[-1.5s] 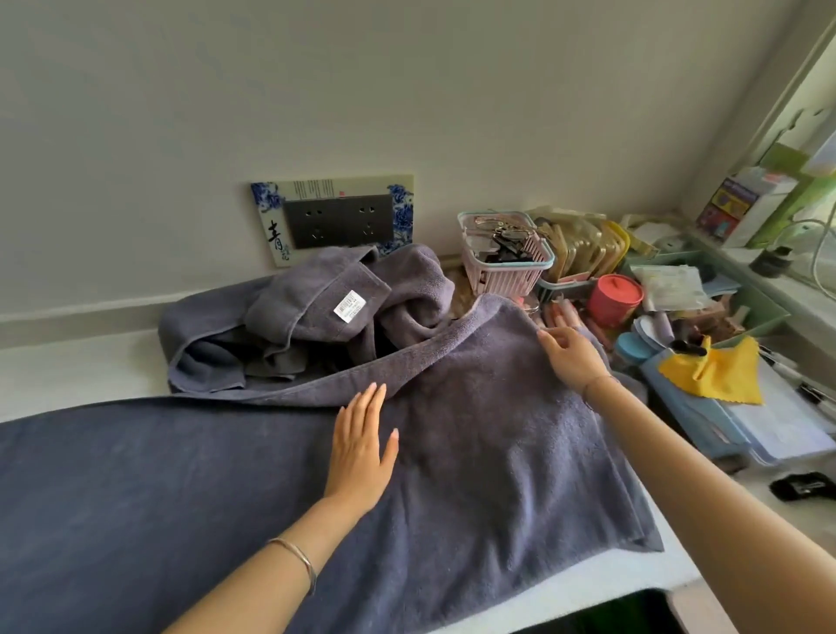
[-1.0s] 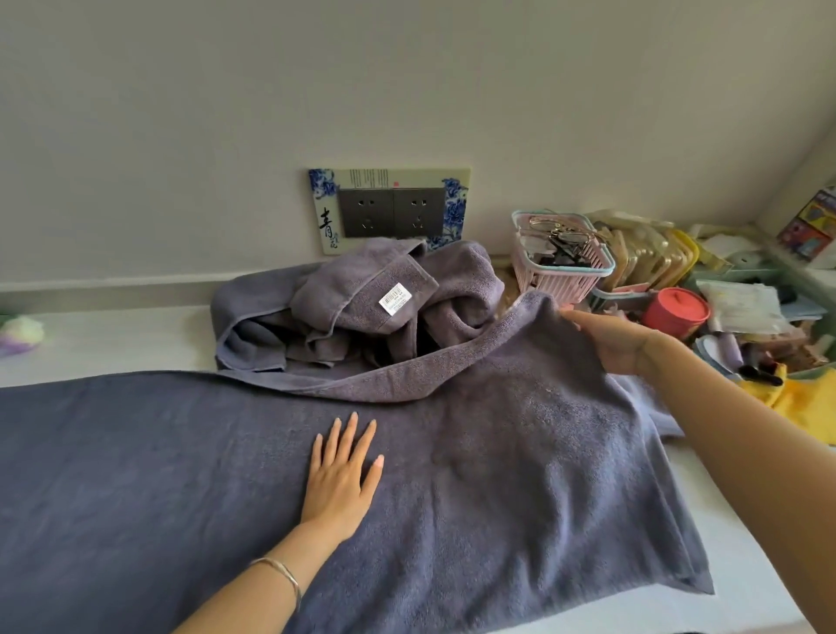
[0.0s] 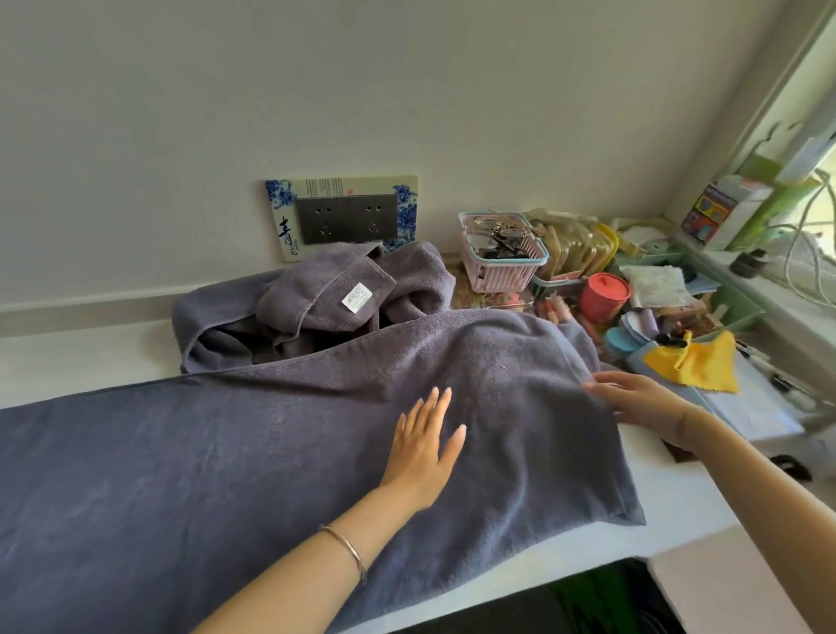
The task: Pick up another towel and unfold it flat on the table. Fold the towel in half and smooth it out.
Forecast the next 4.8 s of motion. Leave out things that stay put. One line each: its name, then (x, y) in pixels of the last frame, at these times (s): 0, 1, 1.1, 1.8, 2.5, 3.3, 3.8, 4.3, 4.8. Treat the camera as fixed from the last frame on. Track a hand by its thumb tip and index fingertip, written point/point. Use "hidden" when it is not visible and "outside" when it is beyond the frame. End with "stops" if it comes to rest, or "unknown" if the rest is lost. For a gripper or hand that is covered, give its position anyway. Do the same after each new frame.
gray-purple towel: (300, 471) (34, 564) (48, 563) (17, 565) (4, 577) outside outside outside outside
left hand: (459, 425)/(448, 385) (142, 494)/(149, 477) (178, 508)/(185, 484) (131, 539)/(117, 547) (102, 598)/(85, 611) outside outside outside outside
right hand: (577, 385)/(577, 384) (300, 424)/(317, 399) (345, 436)/(380, 411) (294, 535)/(295, 563) (239, 485)/(208, 451) (13, 301)/(28, 302) outside outside outside/(36, 463)

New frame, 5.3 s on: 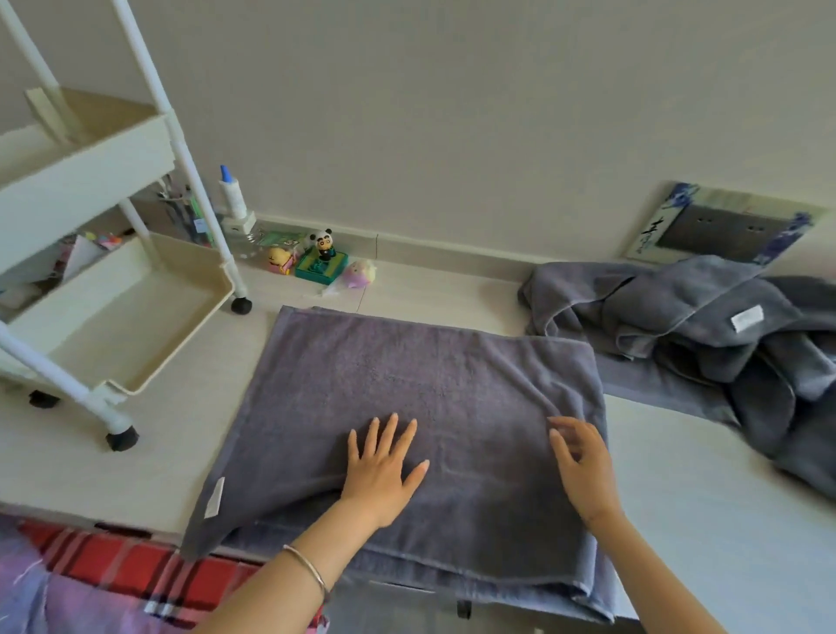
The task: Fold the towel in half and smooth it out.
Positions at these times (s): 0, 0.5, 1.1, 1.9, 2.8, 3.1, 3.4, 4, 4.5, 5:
gray-purple towel: (418, 438) (418, 438) (426, 454) (428, 459) (406, 444) (402, 438) (419, 442) (410, 454) (410, 441) (414, 438)
left hand: (424, 458)/(411, 414) (434, 473)/(435, 439) (402, 485)/(401, 442) (288, 420)/(259, 398) (286, 345)/(273, 362) (297, 330)/(302, 342) (307, 348)/(297, 363) (315, 325)/(309, 340) (304, 324)/(302, 327) (268, 443)/(258, 449)
right hand: (550, 432)/(544, 423) (490, 551)/(505, 524) (573, 566)/(583, 572) (395, 428)/(396, 403) (414, 341)/(416, 331) (416, 317)/(437, 336) (434, 341)/(456, 350) (409, 326)/(427, 336) (401, 329)/(411, 317) (334, 431)/(336, 406)

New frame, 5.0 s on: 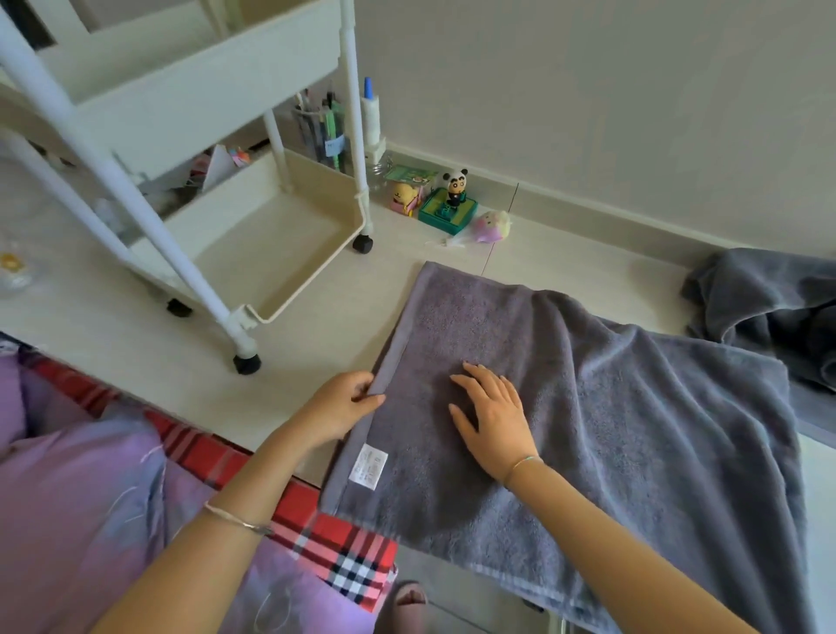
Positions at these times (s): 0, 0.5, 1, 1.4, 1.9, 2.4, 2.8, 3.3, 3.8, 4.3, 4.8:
gray-purple towel: (562, 438) (571, 448) (571, 448) (571, 459) (570, 461) (549, 445) (562, 449) (574, 463) (563, 459) stops
left hand: (382, 399)/(373, 404) (492, 433)/(488, 396) (617, 535)/(608, 471) outside/(629, 606) outside/(623, 625) (621, 515)/(583, 455) (622, 523)/(595, 470) (613, 533)/(606, 489) (596, 505)/(575, 457) (591, 497)/(574, 461) (591, 488)/(573, 439)
right hand: (453, 402)/(455, 374) (555, 459)/(557, 419) (745, 542)/(749, 524) (798, 620)/(808, 625) (767, 606)/outside (766, 610)/(766, 619) outside outside outside outside (701, 540)/(709, 492)

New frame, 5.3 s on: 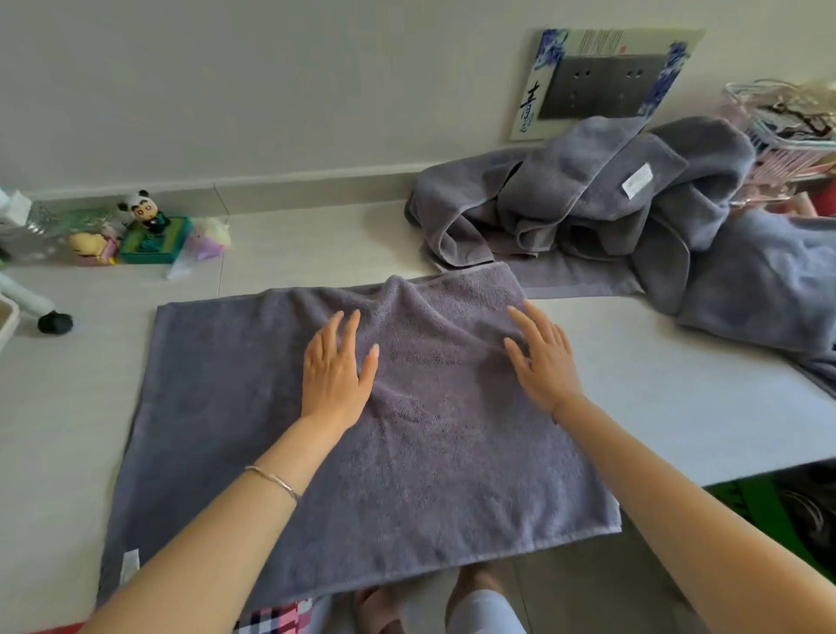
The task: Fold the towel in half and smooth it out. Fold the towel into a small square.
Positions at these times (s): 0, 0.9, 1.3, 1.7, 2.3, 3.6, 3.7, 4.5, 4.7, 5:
gray-purple towel: (359, 425) (368, 406) (367, 409) (362, 413) (362, 413) (314, 450) (282, 467) (263, 437) (312, 404) (331, 393)
left hand: (375, 347)/(353, 317) (393, 274)/(381, 278) (372, 275)/(359, 275) (390, 348)/(372, 326) (400, 373)/(369, 345) (343, 503)/(345, 439) (301, 477)/(306, 442) (148, 518)/(155, 532) (225, 474)/(223, 493) (263, 446)/(236, 481)
right hand: (509, 340)/(512, 309) (504, 265)/(517, 263) (507, 259)/(519, 254) (410, 350)/(405, 323) (523, 341)/(529, 309) (521, 418)/(519, 444) (432, 405)/(438, 442) (336, 432)/(354, 432) (389, 387)/(405, 395) (415, 408)/(429, 376)

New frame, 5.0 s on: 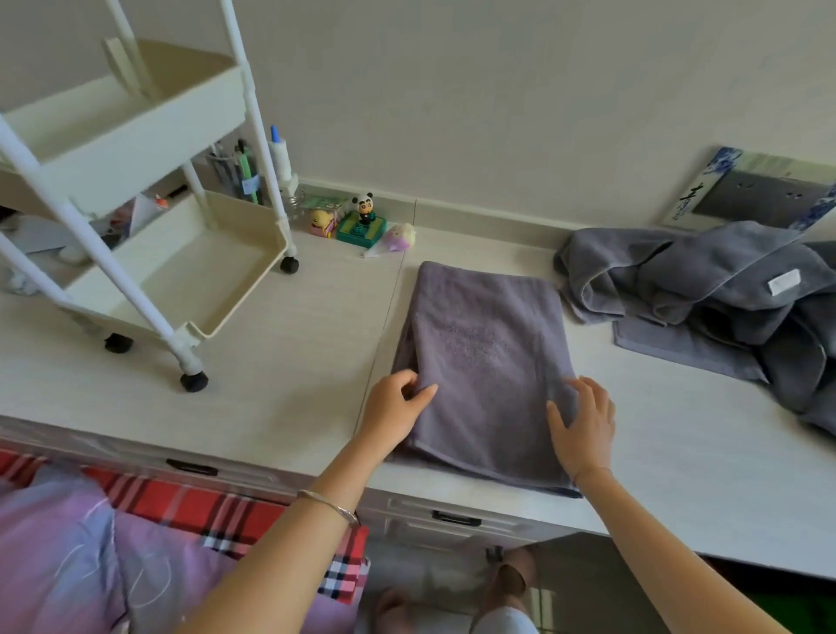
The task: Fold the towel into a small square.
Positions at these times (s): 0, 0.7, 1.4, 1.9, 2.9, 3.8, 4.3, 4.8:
left hand: (437, 385)/(418, 401) (385, 399)/(374, 409) (459, 384)/(446, 350) (487, 338)/(482, 310) (499, 304)/(480, 276) (483, 471)/(473, 409) (462, 467)/(460, 442) (452, 431)/(458, 421)
right hand: (549, 403)/(565, 383) (516, 414)/(520, 393) (502, 401)/(506, 371) (508, 332)/(506, 312) (507, 310)/(502, 293) (496, 458)/(501, 416) (492, 492)/(499, 429) (538, 442)/(526, 432)

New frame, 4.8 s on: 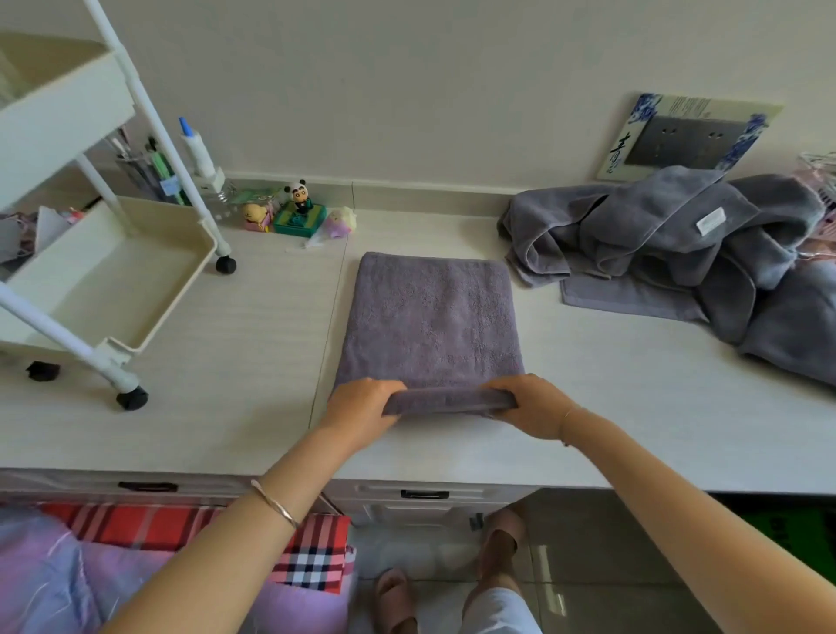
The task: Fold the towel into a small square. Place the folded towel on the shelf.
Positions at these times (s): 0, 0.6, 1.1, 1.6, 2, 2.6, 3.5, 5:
gray-purple towel: (434, 340) (439, 390) (447, 376) (441, 374) (442, 378) (448, 377) (449, 365) outside
left hand: (404, 410)/(411, 399) (354, 313)/(358, 350) (366, 347)/(364, 352) (357, 350)/(361, 366) (371, 341)/(345, 330) (450, 371)/(438, 331) (388, 359)/(389, 365) unknown
right hand: (489, 408)/(478, 400) (529, 327)/(518, 338) (518, 362)/(512, 375) (518, 366)/(516, 382) (511, 355)/(536, 339) (493, 376)/(512, 341) (523, 356)/(523, 357) outside

